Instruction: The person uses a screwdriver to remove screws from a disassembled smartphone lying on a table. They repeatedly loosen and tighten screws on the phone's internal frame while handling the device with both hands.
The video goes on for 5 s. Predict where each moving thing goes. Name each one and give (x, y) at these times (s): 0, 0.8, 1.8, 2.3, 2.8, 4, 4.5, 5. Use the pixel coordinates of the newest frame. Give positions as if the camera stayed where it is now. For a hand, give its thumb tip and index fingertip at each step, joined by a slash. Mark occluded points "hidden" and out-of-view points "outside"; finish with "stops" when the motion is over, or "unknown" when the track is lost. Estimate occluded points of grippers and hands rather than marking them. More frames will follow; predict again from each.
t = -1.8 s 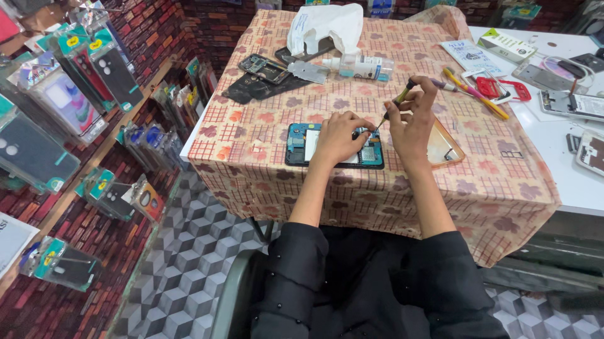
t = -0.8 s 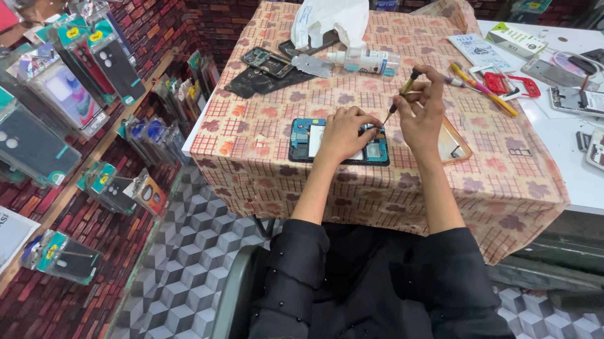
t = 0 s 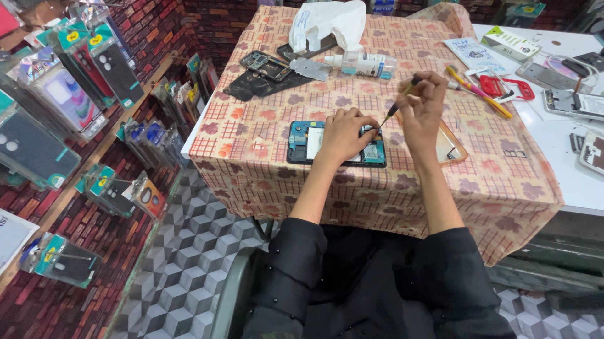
small yellow and black screwdriver: (401, 100) (431, 93) (428, 98) (405, 104) (400, 104) (392, 102) (396, 100) (417, 94)
left hand: (374, 134)/(375, 128) (377, 122)/(377, 117) (381, 127)/(382, 126) (371, 131)/(371, 128) (371, 132)/(371, 129) (377, 134)/(374, 130) (376, 132)/(374, 125) (374, 127)/(376, 118)
right hand: (395, 101)/(418, 78) (432, 91)/(463, 71) (421, 92)/(461, 76) (392, 100)/(423, 77) (388, 102)/(417, 78) (386, 105)/(404, 75) (390, 105)/(409, 74) (417, 95)/(449, 70)

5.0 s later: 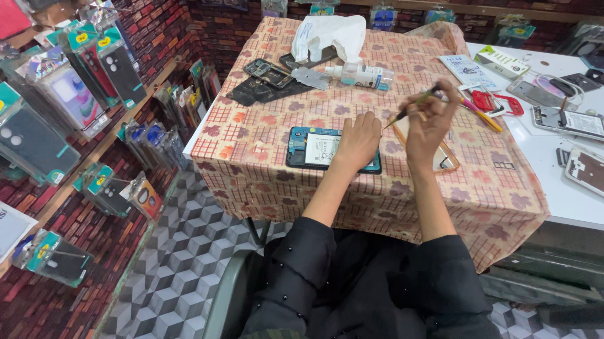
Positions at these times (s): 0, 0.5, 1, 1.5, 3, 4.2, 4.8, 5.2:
small yellow and black screwdriver: (413, 105) (453, 105) (425, 102) (303, 108) (293, 114) stops
left hand: (372, 136)/(374, 127) (407, 149)/(413, 137) (342, 123)/(333, 121) (287, 137)/(286, 133) (286, 139)/(286, 132) (284, 140)/(283, 134) (285, 140)/(284, 134) (284, 143)/(281, 139)
right hand: (413, 106)/(444, 83) (450, 106)/(491, 99) (416, 100)/(455, 86) (294, 111)/(313, 84) (283, 121)/(298, 92) (287, 117)/(299, 88) stops

